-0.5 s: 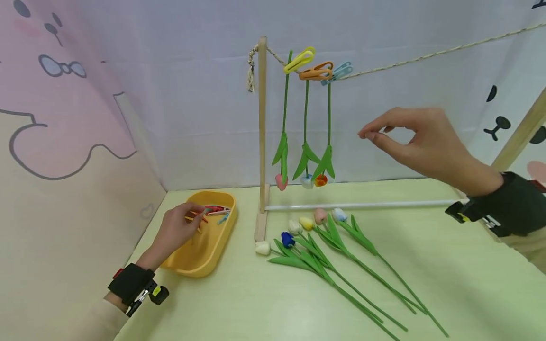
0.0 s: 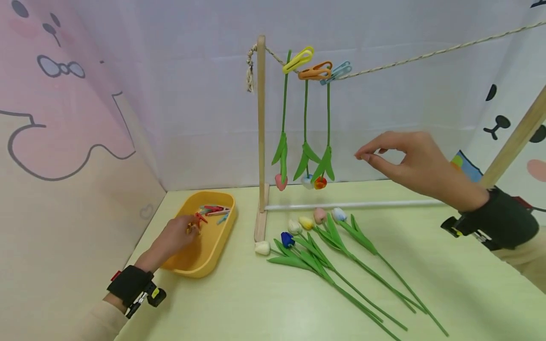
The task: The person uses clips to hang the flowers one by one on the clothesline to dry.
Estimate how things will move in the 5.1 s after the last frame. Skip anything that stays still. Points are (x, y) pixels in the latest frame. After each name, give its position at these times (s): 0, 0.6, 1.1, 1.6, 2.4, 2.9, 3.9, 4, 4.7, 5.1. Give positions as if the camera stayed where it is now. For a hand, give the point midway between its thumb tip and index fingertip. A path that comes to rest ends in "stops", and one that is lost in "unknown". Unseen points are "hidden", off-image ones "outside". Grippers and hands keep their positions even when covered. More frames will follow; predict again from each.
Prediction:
beige clothespin: hidden (199, 234) (203, 239) (206, 225) (272, 234) (294, 239) (319, 224) (319, 224) (321, 222) (323, 220)
white tulip: (325, 278) (325, 278) (325, 278) (325, 278) (325, 278) (325, 278) (325, 279) (325, 280) (322, 283) (315, 284)
left hand: (198, 229) (193, 237) (196, 243) (199, 231) (267, 239) (291, 245) (294, 269) (294, 270) (304, 271) (299, 274)
right hand: (363, 158) (361, 169) (358, 180) (349, 191) (303, 226) (300, 240) (326, 224) (326, 225) (327, 223) (330, 221)

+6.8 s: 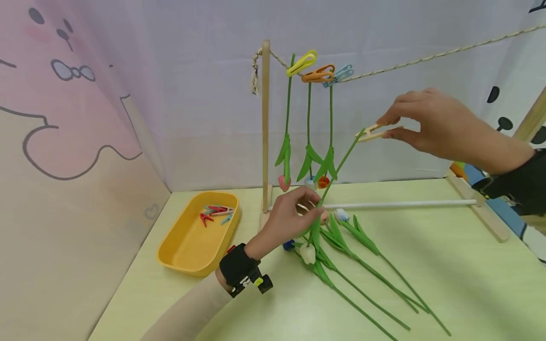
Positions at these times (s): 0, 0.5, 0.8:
beige clothespin: (372, 133) (383, 90) (384, 62)
white tulip: (323, 199) (337, 172) (338, 157)
left hand: (321, 207) (334, 182) (336, 168)
right hand: (385, 135) (401, 89) (408, 54)

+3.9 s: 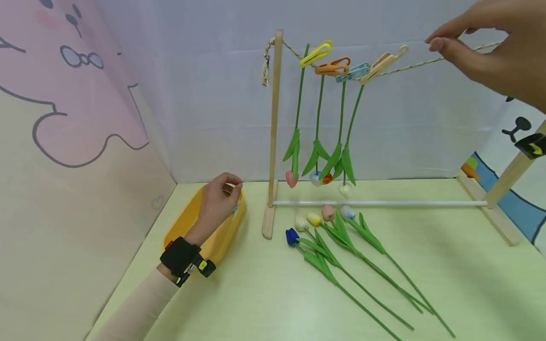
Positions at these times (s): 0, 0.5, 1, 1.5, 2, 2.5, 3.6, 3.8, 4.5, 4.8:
turquoise clothespin: hidden (233, 210) (233, 210) (233, 210) (226, 222) (222, 225) (267, 214) (281, 223) (317, 227) (322, 222)
left hand: (242, 186) (228, 198) (228, 195) (233, 208) (222, 221) (230, 220) (265, 211) (280, 217) (308, 222) (311, 225)
right hand: (434, 40) (428, 87) (408, 129) (396, 148) (389, 163) (376, 188) (350, 213) (344, 218) (321, 231) (327, 225)

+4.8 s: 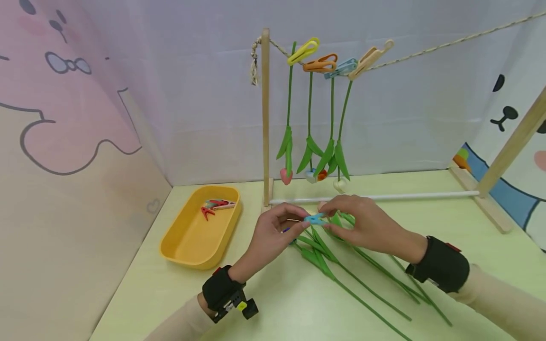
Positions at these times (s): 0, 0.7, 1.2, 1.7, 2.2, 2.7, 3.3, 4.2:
turquoise clothespin: (317, 219) (340, 203) (345, 202) (353, 193) (369, 174) (380, 158) (410, 93) (397, 55)
dark blue tulip: (337, 280) (335, 280) (333, 284) (333, 275) (329, 234) (333, 198) (351, 161) (359, 134)
left hand: (306, 222) (327, 268) (325, 275) (324, 271) (323, 238) (328, 208) (348, 173) (357, 145)
right hand: (322, 222) (347, 205) (354, 204) (362, 197) (378, 176) (389, 160) (432, 87) (417, 44)

